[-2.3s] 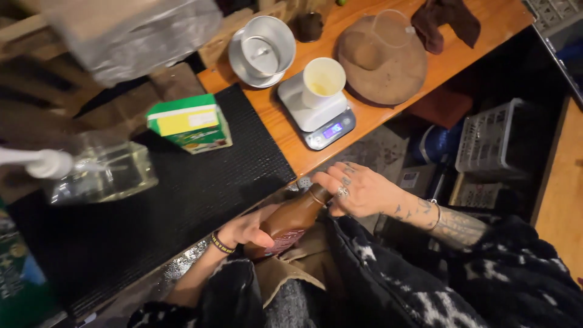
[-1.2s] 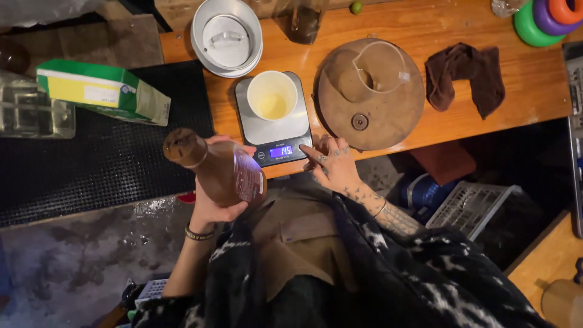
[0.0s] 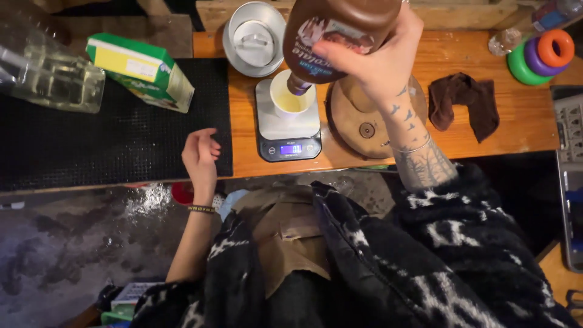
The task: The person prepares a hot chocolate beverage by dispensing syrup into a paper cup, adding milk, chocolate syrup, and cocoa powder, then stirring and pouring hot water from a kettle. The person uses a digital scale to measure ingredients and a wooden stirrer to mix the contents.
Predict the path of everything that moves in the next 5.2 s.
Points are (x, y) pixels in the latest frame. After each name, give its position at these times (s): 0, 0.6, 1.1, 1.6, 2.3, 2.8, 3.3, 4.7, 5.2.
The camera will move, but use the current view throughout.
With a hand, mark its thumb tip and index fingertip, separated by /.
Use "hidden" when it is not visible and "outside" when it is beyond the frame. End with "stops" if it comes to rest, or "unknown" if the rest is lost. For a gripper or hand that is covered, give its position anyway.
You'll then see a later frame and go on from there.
brown chocolate syrup bottle: (335, 35) (317, 32) (317, 29) (315, 27) hidden hidden (324, 33) hidden (307, 141)
left hand: (207, 134)/(220, 133) (210, 145)/(211, 140) (210, 146)/(213, 143) (210, 146)/(215, 142) (210, 146)/(214, 144) (208, 146)/(214, 143) (209, 147)/(214, 142) (209, 146)/(214, 143) (227, 134)/(245, 138)
right hand: (317, 48)/(349, 10) (293, 40)/(321, 8) (294, 30)/(325, 9) (290, 26)/(318, 9) unknown

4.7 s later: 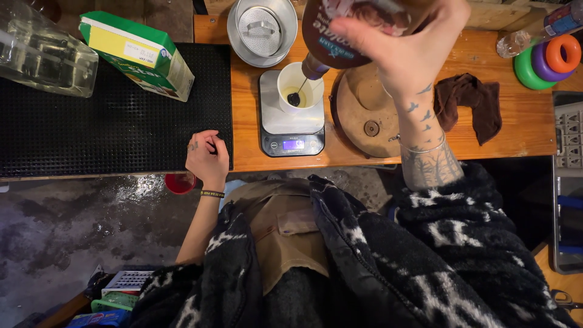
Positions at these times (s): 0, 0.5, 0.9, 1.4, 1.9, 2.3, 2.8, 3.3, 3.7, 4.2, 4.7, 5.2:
brown chocolate syrup bottle: hidden (319, 141) (297, 143) (269, 150) (219, 168) (149, 166) (57, 129) (61, 125) (65, 122) (69, 118) stops
small brown bottle cap: (371, 128) (371, 128) (371, 128) (371, 133) (236, 140) (102, 151) hidden hidden hidden (8, 104) stops
steel cocoa powder canister: hidden hidden hidden hidden hidden hidden hidden outside outside outside outside (202, 151)
round canister lid with white cover: hidden hidden hidden hidden hidden hidden hidden hidden hidden outside outside (215, 151)
left hand: (210, 138)/(215, 134) (232, 127)/(249, 132) (309, 144)/(301, 126) (282, 167)/(272, 129) (228, 195)/(217, 155) (145, 194)/(121, 154) (96, 130)/(49, 109) outside/(17, 88) outside outside outside (222, 173)/(214, 136)

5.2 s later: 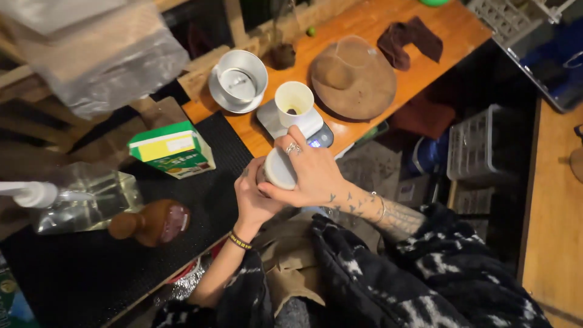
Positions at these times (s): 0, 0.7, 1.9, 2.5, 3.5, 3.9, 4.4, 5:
steel cocoa powder canister: (271, 175) (335, 141) (369, 142) (358, 139) (384, 121) (445, 77) outside outside
round canister lid with white cover: (281, 169) (347, 133) (392, 139) (393, 132) (388, 80) (388, 80) hidden hidden
left hand: (290, 185)/(269, 163) (351, 163)/(333, 134) (377, 166)/(365, 154) (367, 162)/(363, 140) (406, 138)/(407, 120) (470, 91)/(466, 73) outside outside
right hand: (261, 191)/(274, 147) (344, 152)/(340, 116) (404, 143)/(375, 139) (394, 141)/(372, 113) (455, 80)/(458, 77) (559, 64)/(573, 40) outside outside

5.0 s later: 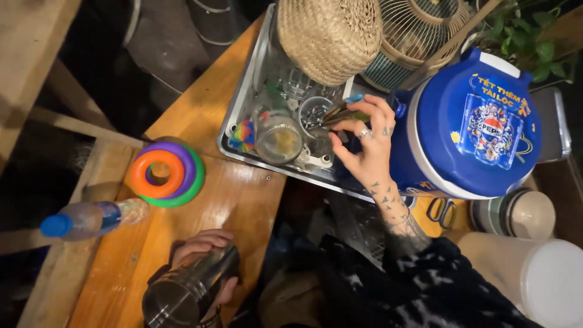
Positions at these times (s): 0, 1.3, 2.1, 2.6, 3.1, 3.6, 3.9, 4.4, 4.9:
steel cocoa powder canister: (191, 286) (222, 258) (219, 274) (223, 279) (228, 279) (233, 283) (226, 305) outside outside
long wooden stirrer: hidden hidden hidden hidden (344, 106) (351, 101) (391, 187) outside outside
left hand: (237, 278)/(211, 250) (262, 260)/(242, 229) (262, 270)/(241, 239) (264, 273)/(244, 243) (268, 277)/(249, 245) (273, 280)/(255, 248) (264, 290)/(238, 267) outside outside
right hand: (332, 129)/(339, 130) (338, 139)/(342, 117) (360, 112)/(365, 108) (340, 119)/(340, 123) (341, 112)/(347, 111) (338, 107)/(336, 108) (443, 187)/(452, 175) outside outside

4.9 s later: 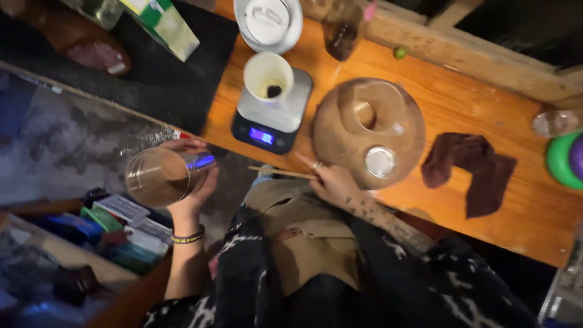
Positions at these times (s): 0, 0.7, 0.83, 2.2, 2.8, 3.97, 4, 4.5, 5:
steel cocoa powder canister: (168, 175) (176, 70) (191, 64) (218, 33) (239, 34) (240, 36) (241, 36) (238, 32) (237, 31)
long wooden stirrer: (287, 173) (298, 112) (287, 97) hidden (277, 53) (280, 63) (278, 59) (273, 69) (282, 77)
left hand: (225, 163)/(211, 146) (200, 91)/(175, 48) (209, 75)/(187, 36) (219, 18)/outside outside (240, 2)/(243, 2) (241, 3)/(242, 3) (237, 2)/(237, 1) (237, 1)/outside
right hand: (309, 181)/(309, 171) (312, 143)/(313, 119) (315, 122)/(310, 105) (247, 58)/(238, 50) (281, 58)/(281, 65) (307, 83)/(291, 69) (304, 81)/(287, 64) (300, 89)/(281, 78) (317, 98)/(295, 86)

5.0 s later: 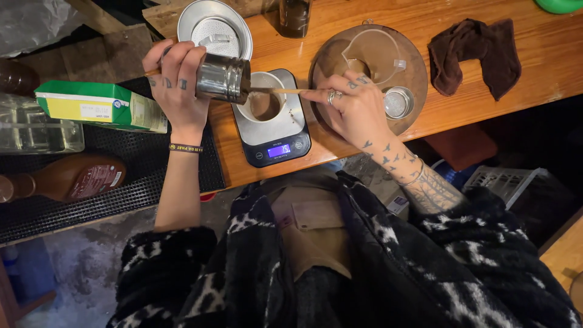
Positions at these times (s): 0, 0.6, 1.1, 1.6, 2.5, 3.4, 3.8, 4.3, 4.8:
steel cocoa powder canister: (220, 77) (220, 78) (222, 77) (222, 78) (228, 84) (212, 82) (188, 121) (186, 139) (174, 160)
round canister lid with white cover: (396, 103) (396, 103) (396, 103) (396, 103) (396, 103) hidden hidden hidden (353, 117)
long wooden stirrer: (284, 91) (271, 77) (281, 88) (280, 103) (291, 82) (299, 94) (283, 94) (271, 95) (275, 64)
left hand: (203, 51)/(202, 49) (206, 58)/(201, 50) (205, 53)/(204, 48) (206, 54)/(205, 49) (210, 58)/(210, 54) (210, 80)/(191, 64) (232, 134)/(210, 123) (219, 146)/(183, 134) (210, 160)/(169, 148)
right hand: (327, 88)/(302, 90) (294, 74)/(287, 75) (321, 81)/(305, 84) (312, 102)/(309, 102) (322, 86)/(319, 87) (351, 88)/(329, 98) (331, 88)/(326, 97) (287, 83)/(290, 92) (310, 131)/(309, 125)

